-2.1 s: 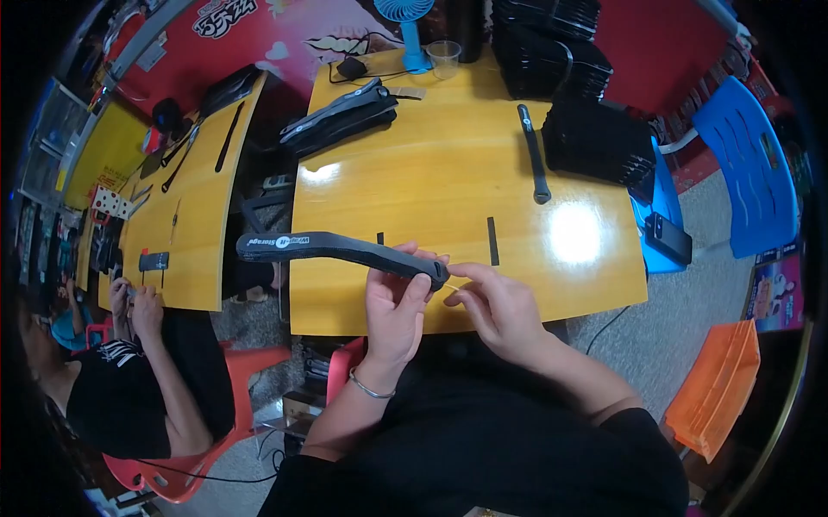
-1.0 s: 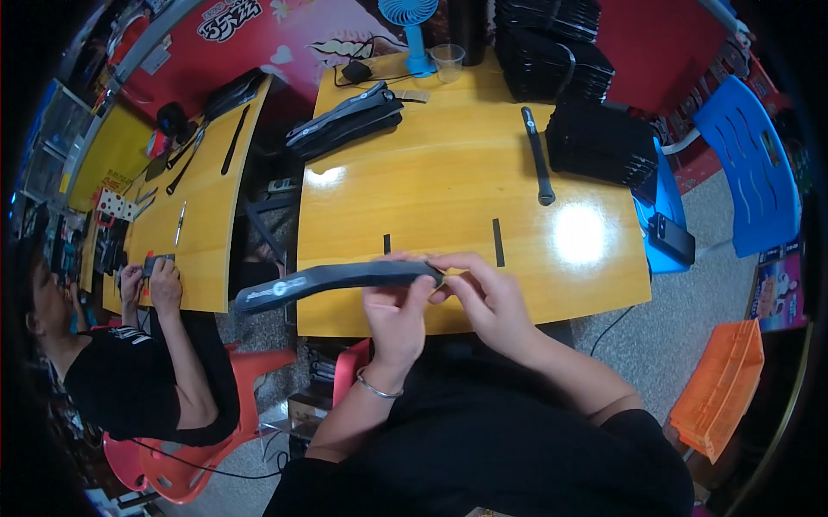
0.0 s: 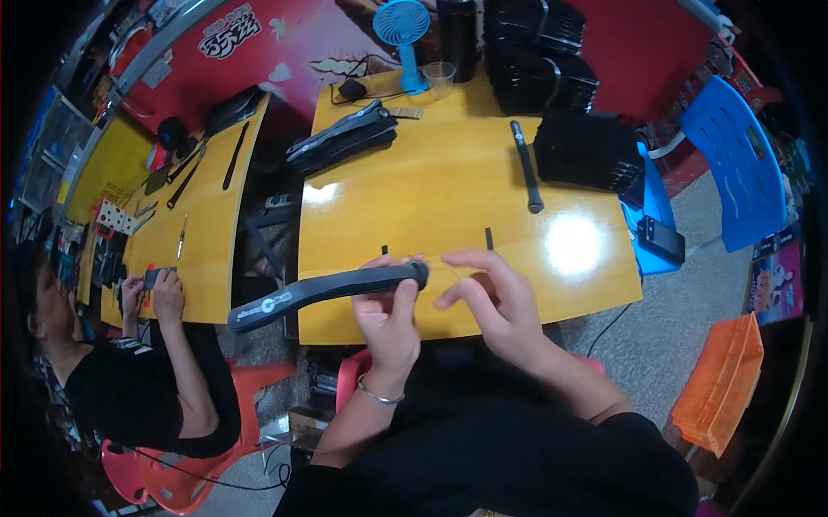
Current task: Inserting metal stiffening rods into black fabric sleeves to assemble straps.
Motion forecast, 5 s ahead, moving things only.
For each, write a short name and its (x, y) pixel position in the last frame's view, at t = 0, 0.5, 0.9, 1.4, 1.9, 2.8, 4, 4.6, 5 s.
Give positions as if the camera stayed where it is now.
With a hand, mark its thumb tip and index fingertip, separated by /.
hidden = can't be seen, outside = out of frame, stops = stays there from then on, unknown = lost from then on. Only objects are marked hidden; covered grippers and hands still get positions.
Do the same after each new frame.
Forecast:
bundle of black straps: (329, 287) (327, 282) (327, 279) (338, 279) (340, 274) (333, 310) (433, 195) stops
thin pale rod: (457, 274) (636, 479) (610, 464) (582, 388) (485, 322) (431, 283) (446, 243) stops
left hand: (418, 278)/(394, 257) (406, 281)/(382, 257) (402, 279)/(379, 256) (415, 280)/(394, 259) (414, 276)/(394, 247) (418, 280)/(395, 258) (342, 264)/(343, 228) (339, 295)/(336, 264) outside

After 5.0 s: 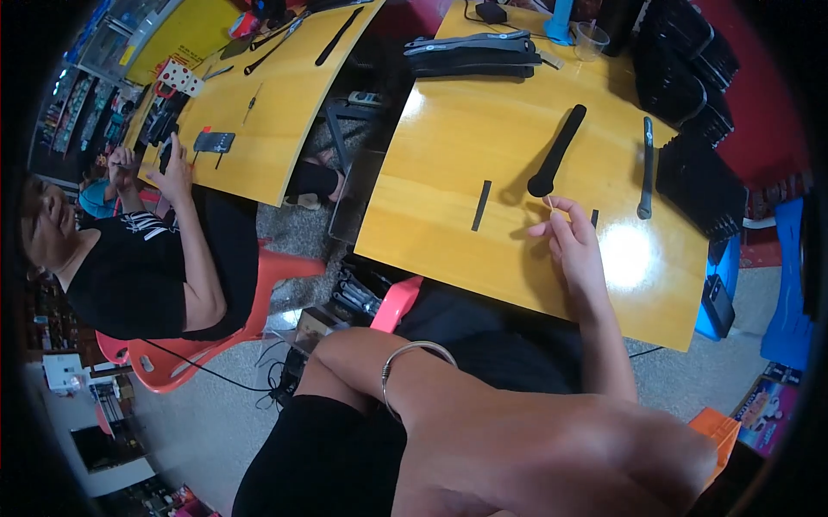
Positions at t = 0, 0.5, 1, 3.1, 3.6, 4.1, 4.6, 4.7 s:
bundle of black straps: (558, 151) (558, 151) (558, 151) (556, 156) (517, 140) (508, 167) (513, 175) (517, 174)
thin pale rod: (551, 204) (550, 206) (553, 206) hidden (576, 235) (577, 239) (584, 248) (578, 250)
left hand: outside outside outside (544, 205)/(540, 173) (542, 186)/(539, 168) (553, 233)/(536, 190) (556, 246)/(558, 213) (550, 246)/(554, 211)
right hand: (558, 209)/(548, 197) (558, 211)/(549, 198) (559, 211)/(549, 199) (605, 259)/(594, 252) (590, 249)/(579, 224) (569, 259)/(580, 237) (572, 260)/(572, 245) (571, 260)/(570, 244)

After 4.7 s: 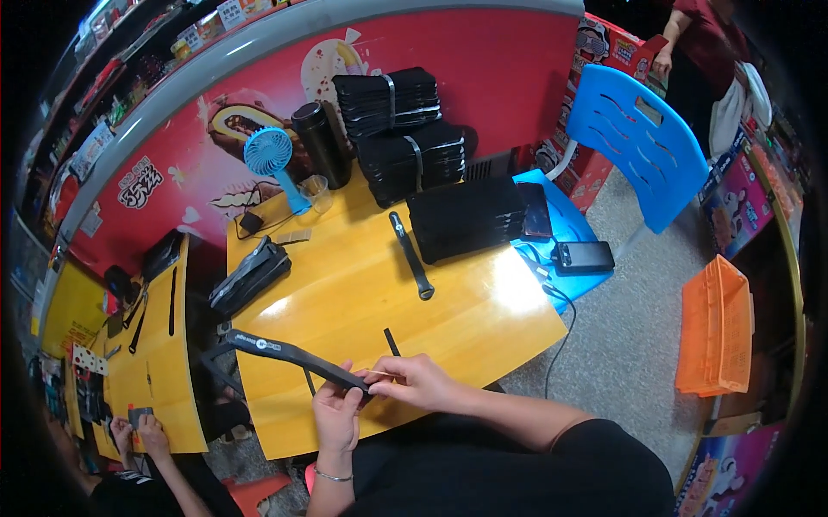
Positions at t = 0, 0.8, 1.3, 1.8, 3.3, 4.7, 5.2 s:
bundle of black straps: (305, 359) (282, 381) (290, 391) (296, 403) (281, 337) (335, 374) (322, 416)
thin pale rod: (380, 374) (373, 374) (375, 373) hidden (350, 348) hidden (464, 210)
black strap with white logo: hidden hidden hidden hidden hidden (355, 343) (414, 233)
left hand: (362, 385)/(351, 360) (352, 374)/(331, 351) (359, 374)/(336, 355) (359, 368)/(332, 360) (342, 355)/(328, 329) (355, 440)/(361, 422) (316, 463)/(317, 452)
right hand: (379, 385)/(374, 374) (387, 376)/(365, 350) (389, 375)/(365, 352) (380, 376)/(357, 352) (347, 359)/(340, 338) (370, 308)/(370, 310) (472, 152)/(463, 150)

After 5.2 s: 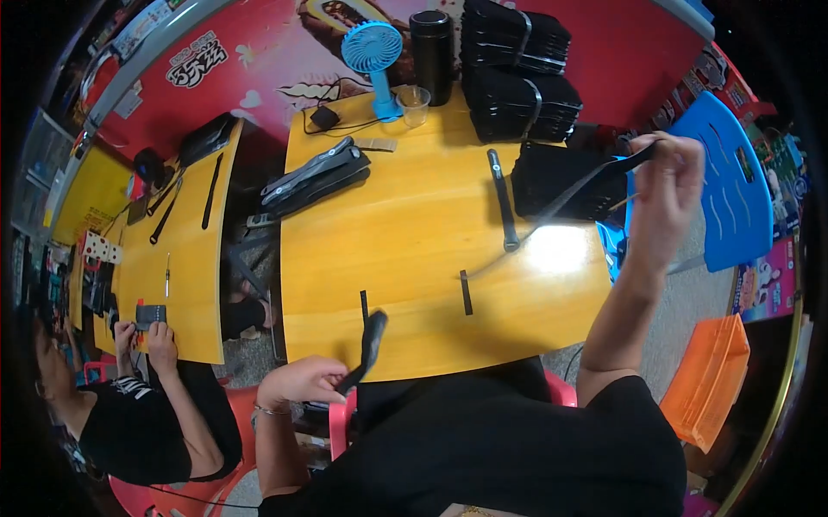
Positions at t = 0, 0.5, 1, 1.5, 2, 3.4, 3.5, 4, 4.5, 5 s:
bundle of black straps: (369, 352) (309, 314) (325, 298) (330, 272) (317, 271) (314, 314) (309, 295) (313, 265) (323, 261) (332, 263)
thin pale rod: (622, 202) (554, 215) (509, 225) (479, 231) (423, 308) (410, 299) (410, 299) (408, 299) (407, 300) hidden
black strap with white logo: (563, 200) (464, 171) (454, 194) (481, 199) (482, 209) stops
left hand: (347, 400)/(349, 387) (359, 368)/(357, 343) (372, 358)/(372, 331) (390, 329)/(386, 301) (393, 294)/(383, 265) (399, 296)/(383, 270) (395, 298)/(383, 268) (408, 299)/(390, 260) (407, 317)/(405, 284) (403, 312)/(403, 277)
right hand: (647, 150)/(645, 146) (491, 193)/(490, 194) (469, 235)/(467, 221) (489, 237)/(489, 222) (438, 306)/(424, 276) (425, 294)/(412, 278) (428, 296)/(414, 282) (423, 295)/(410, 282) (434, 293)/(416, 287) (413, 317)/(407, 294)

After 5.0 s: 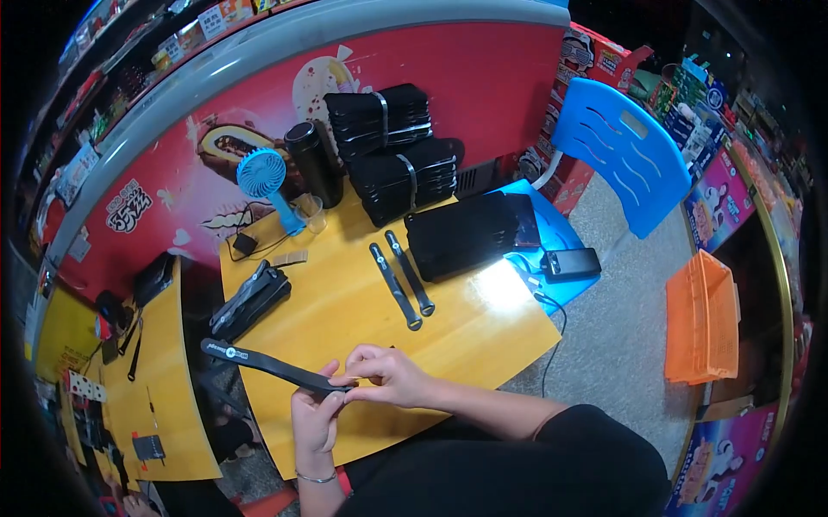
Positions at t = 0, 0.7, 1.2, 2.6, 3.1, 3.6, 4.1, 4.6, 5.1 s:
bundle of black straps: (276, 367) (327, 374) (320, 379) (281, 385) (275, 377) (273, 412) (267, 423) (266, 429) (261, 418)
thin pale rod: hidden hidden hidden (363, 324) (378, 310) (339, 395) (332, 398) stops
black strap with white logo: hidden (351, 394) (339, 400) (347, 293) (368, 276) (370, 284) stops
left hand: (345, 393)/(338, 364) (358, 435)/(363, 416) (309, 414)/(341, 425) (321, 422)/(332, 398) (322, 410)/(320, 383) (313, 396)/(304, 382) (316, 400)/(306, 390) stops
right hand: (353, 394)/(341, 377) (355, 362)/(353, 358) (350, 384)/(348, 380) (382, 316)/(370, 306) (394, 304)/(383, 289) (353, 392)/(326, 370) (348, 397)/(319, 379) stops

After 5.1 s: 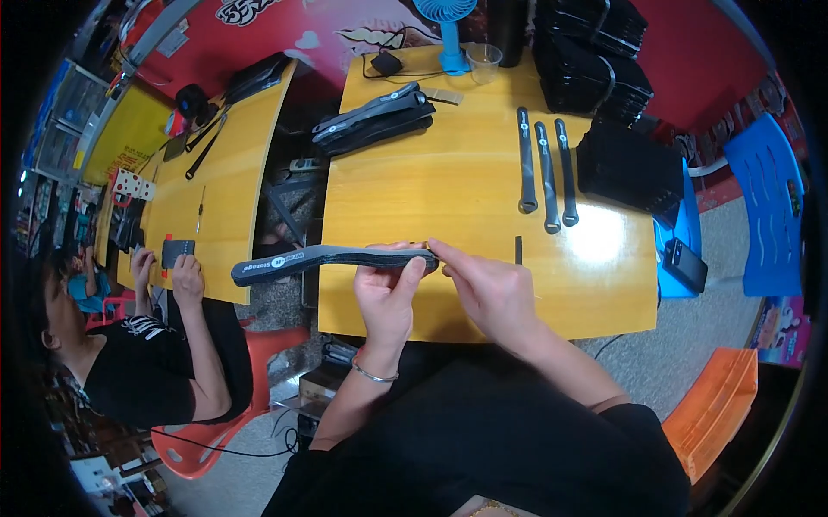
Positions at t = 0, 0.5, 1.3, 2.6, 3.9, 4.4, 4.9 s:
bundle of black straps: (336, 256) (333, 282) (330, 288) (441, 208) (400, 192) (412, 194) (469, 213)
left hand: (422, 259)/(405, 241) (432, 259)/(404, 239) (426, 269)/(410, 248) (429, 269)/(443, 273) (456, 268)/(452, 261) (449, 276)/(459, 277) (449, 299)/(455, 296)
right hand: (460, 267)/(444, 241) (446, 267)/(432, 236) (454, 264)/(440, 243) (443, 276)/(443, 260) (457, 272)/(454, 264) (470, 275)/(462, 256) (509, 232)/(494, 235)

